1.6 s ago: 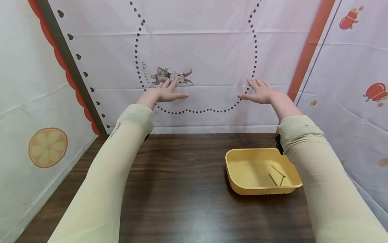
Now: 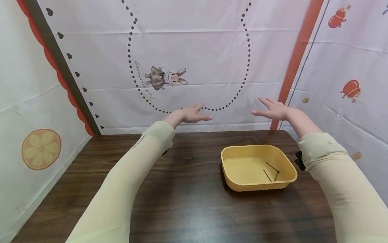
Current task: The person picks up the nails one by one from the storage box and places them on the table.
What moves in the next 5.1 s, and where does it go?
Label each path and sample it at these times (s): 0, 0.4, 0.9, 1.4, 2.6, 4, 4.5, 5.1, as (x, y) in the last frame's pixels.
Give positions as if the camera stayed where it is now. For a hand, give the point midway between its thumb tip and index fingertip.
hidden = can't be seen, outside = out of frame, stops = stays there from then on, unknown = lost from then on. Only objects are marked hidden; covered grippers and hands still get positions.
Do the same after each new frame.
yellow plastic storage box: (258, 167) (258, 167) (258, 167) (258, 167) (258, 167) (239, 167) (229, 165) (221, 163)
left hand: (205, 110) (210, 118) (215, 127) (217, 133) (216, 135) (203, 140) (196, 139) (192, 138)

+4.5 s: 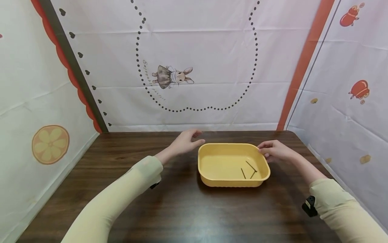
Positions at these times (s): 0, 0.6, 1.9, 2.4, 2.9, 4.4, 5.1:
yellow plastic storage box: (233, 165) (225, 163) (207, 161) stops
left hand: (201, 137) (198, 137) (196, 140) (207, 152) (216, 154) (218, 173) (215, 174)
right hand: (255, 151) (248, 149) (230, 147) stops

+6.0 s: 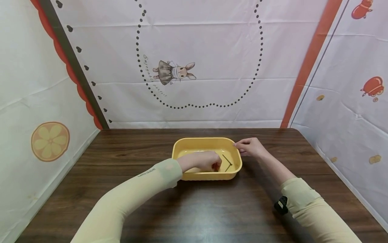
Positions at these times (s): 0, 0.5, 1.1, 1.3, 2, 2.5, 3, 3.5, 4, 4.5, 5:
thin dark metal nail: hidden (212, 166) (192, 150) (185, 145) (164, 128) hidden hidden hidden (155, 150) stops
left hand: (214, 171) (209, 166) (196, 145) (189, 139) (160, 128) (154, 141) (152, 148) (152, 150) (151, 151) (153, 150) (173, 136)

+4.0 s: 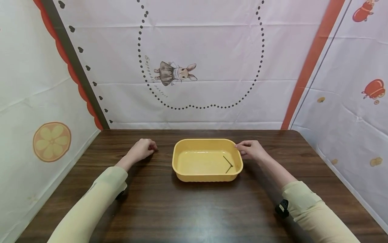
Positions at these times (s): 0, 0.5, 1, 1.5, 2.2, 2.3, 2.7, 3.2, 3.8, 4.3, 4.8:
left hand: (152, 151) (153, 151) (174, 137) (214, 164) (218, 160) (218, 161) (219, 164) (218, 169) (218, 172) stops

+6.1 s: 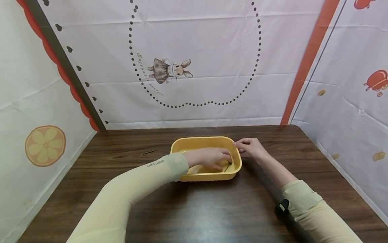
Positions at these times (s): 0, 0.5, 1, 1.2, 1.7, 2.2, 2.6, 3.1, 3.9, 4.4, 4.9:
thin dark metal nail: (227, 167) (222, 168) (220, 169) (219, 169) (220, 169) (216, 160) (206, 148) (194, 134) (170, 123) (158, 123) (150, 130)
left hand: (225, 167) (220, 170) (215, 170) (215, 170) (213, 167) (206, 158) (198, 147) (185, 135) (167, 123) (156, 124) (146, 132)

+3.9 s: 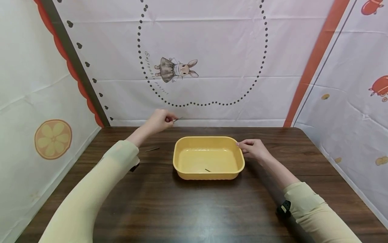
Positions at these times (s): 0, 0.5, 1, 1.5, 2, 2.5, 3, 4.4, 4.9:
thin dark metal nail: (175, 121) (164, 121) (155, 127) (146, 133) (142, 142) (141, 142) (140, 145) stops
left hand: (172, 121) (161, 122) (150, 130) (140, 136) (137, 144) (135, 145) (134, 146) (145, 113) (165, 98)

